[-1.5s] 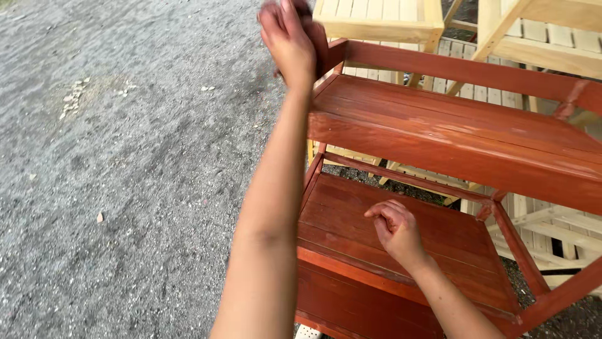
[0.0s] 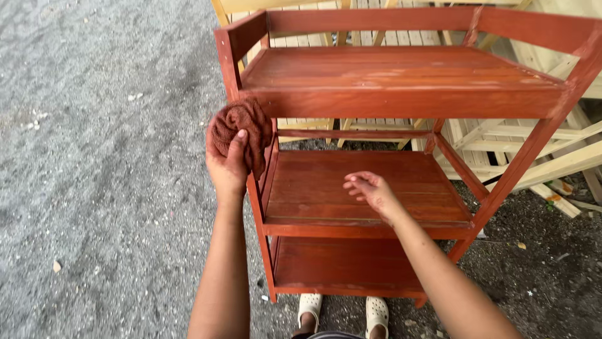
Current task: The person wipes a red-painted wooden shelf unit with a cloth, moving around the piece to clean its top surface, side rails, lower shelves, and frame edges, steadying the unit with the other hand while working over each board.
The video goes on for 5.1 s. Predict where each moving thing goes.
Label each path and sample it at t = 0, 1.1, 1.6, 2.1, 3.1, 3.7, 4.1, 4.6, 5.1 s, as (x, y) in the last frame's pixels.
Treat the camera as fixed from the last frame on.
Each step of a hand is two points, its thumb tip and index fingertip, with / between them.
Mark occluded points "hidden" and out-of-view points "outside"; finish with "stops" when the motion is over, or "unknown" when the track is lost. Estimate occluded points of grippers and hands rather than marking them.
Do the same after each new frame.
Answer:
red-brown stained cloth: (241, 130) (377, 219) (449, 215) (322, 218) (413, 217) (406, 217) (300, 216) (270, 221) (351, 191)
left hand: (244, 135)/(226, 116) (394, 230)/(384, 218) (464, 229)/(461, 218) (326, 220)/(321, 216) (429, 224)/(420, 216) (418, 225)/(412, 214) (305, 214)/(298, 212) (266, 211)/(259, 207) (327, 202)/(336, 185)
right hand: (351, 178)/(345, 178) (447, 227)/(442, 226) (512, 242)/(507, 240) (457, 239)/(453, 237) (484, 258)/(478, 255) (488, 256)/(482, 253) (455, 257)/(449, 254) (401, 245)/(397, 242) (438, 234)/(430, 229)

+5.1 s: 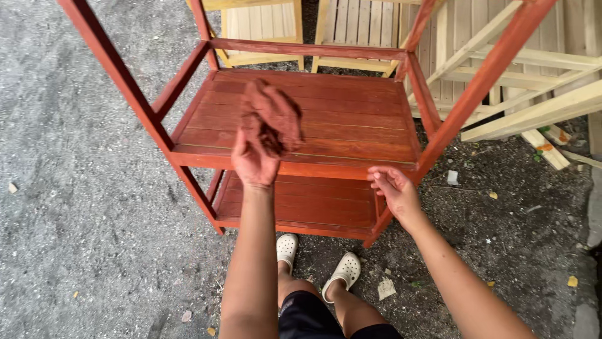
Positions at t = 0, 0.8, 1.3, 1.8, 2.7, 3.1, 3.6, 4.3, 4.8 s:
red-brown stained cloth: (272, 117) (342, 121) (236, 68) (304, 52) (228, 59) (343, 55) (388, 52) (246, 51) (302, 70)
left hand: (238, 128)/(254, 109) (342, 115)/(339, 102) (237, 59)/(225, 50) (312, 55)/(307, 37) (226, 46)/(211, 34) (354, 67)/(344, 42) (382, 68)/(398, 53) (250, 57)/(242, 47) (302, 68)/(301, 60)
right hand: (376, 175)/(371, 169) (356, 114)/(351, 115) (323, 109)/(329, 99) (352, 115)/(363, 94) (362, 107)/(370, 91) (379, 125)/(385, 108) (378, 131)/(383, 113) (367, 131)/(373, 113) (372, 138)/(378, 116)

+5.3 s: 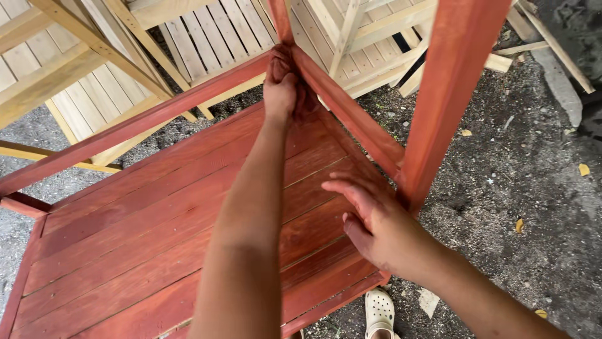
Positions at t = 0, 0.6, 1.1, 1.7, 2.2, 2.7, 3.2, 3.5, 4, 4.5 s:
red-brown stained cloth: (293, 83) (345, 137) (318, 203) (30, 191) (19, 189) (13, 206) outside outside (57, 247) (92, 192)
left hand: (293, 75)/(281, 55) (349, 151)/(349, 129) (307, 205)/(314, 172) (61, 211)/(37, 186) (50, 195)/(31, 175) (32, 223)/(28, 203) (3, 306)/outside outside (66, 250)/(60, 235) (100, 192)/(87, 181)
right hand: (347, 222)/(328, 186) (371, 251)/(344, 224) (338, 288)/(320, 288) (201, 251)/(194, 241) (159, 247)/(155, 238) (156, 279)/(149, 269) (187, 316)/(174, 303) (209, 317)/(193, 303) (258, 218)/(252, 196) (289, 186)/(297, 150)

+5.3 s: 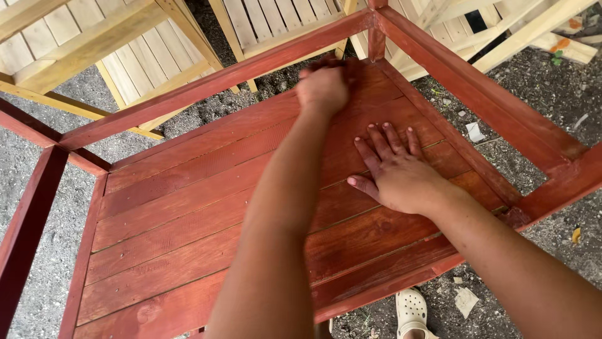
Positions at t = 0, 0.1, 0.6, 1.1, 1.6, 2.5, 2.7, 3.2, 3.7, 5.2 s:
red-brown stained cloth: (331, 72) (297, 83) (117, 163) (341, 74) (274, 98) (208, 146) (327, 103) (320, 107) (89, 234) (122, 255)
left hand: (347, 79)/(340, 74) (310, 90)/(304, 85) (129, 153)/(120, 153) (361, 84)/(353, 74) (291, 103)/(288, 95) (224, 150)/(218, 143) (344, 109)/(341, 103) (327, 119)/(327, 108) (107, 220)/(101, 218) (138, 253)/(138, 240)
right hand: (352, 179)/(362, 138) (354, 178)/(363, 137) (351, 177)/(360, 135) (362, 187)/(375, 143) (374, 182)/(383, 137) (382, 184)/(391, 141) (389, 192)/(400, 146) (400, 188)/(411, 144) (395, 185)/(406, 142) (417, 204)/(420, 160)

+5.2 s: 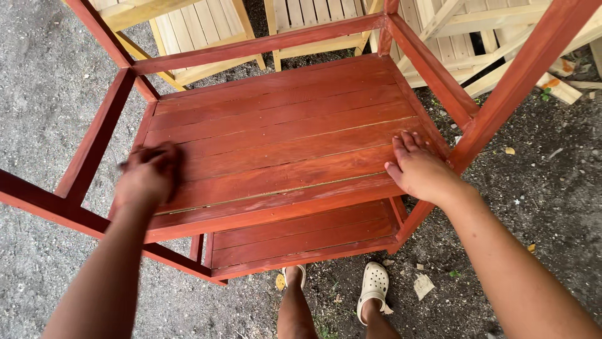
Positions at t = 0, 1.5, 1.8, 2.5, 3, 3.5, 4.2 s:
red-brown stained cloth: (158, 164) (152, 162) (185, 156) (402, 124) (180, 174) (244, 161) (343, 150)
left hand: (171, 164)/(171, 157) (161, 162)/(152, 153) (199, 163)/(197, 158) (401, 147)/(409, 140) (191, 182)/(190, 174) (258, 155)/(241, 153) (356, 169)/(357, 164)
right hand: (388, 165)/(398, 135) (395, 184)/(396, 154) (404, 195)/(402, 163) (428, 205)/(427, 172) (402, 200)/(395, 167) (427, 200)/(419, 168) (434, 184)/(425, 151)

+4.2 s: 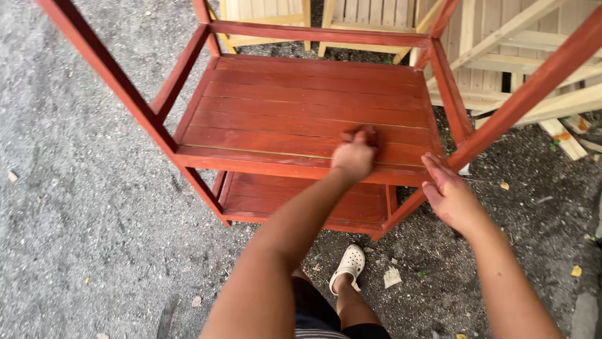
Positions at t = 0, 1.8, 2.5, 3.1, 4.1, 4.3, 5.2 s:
red-brown stained cloth: (361, 140) (349, 155) (228, 152) (261, 146) (310, 142) (306, 137) (208, 139)
left hand: (367, 158)/(369, 155) (351, 148)/(342, 154) (210, 133)/(226, 148) (240, 133)/(258, 128) (296, 134)/(275, 104) (310, 166)/(287, 111) (225, 140)/(218, 132)
right hand: (423, 183)/(424, 157) (426, 187)/(424, 159) (338, 167)/(338, 150) (288, 149)/(286, 141) (309, 135)/(321, 115) (312, 128)/(312, 119) (365, 162)/(355, 163)

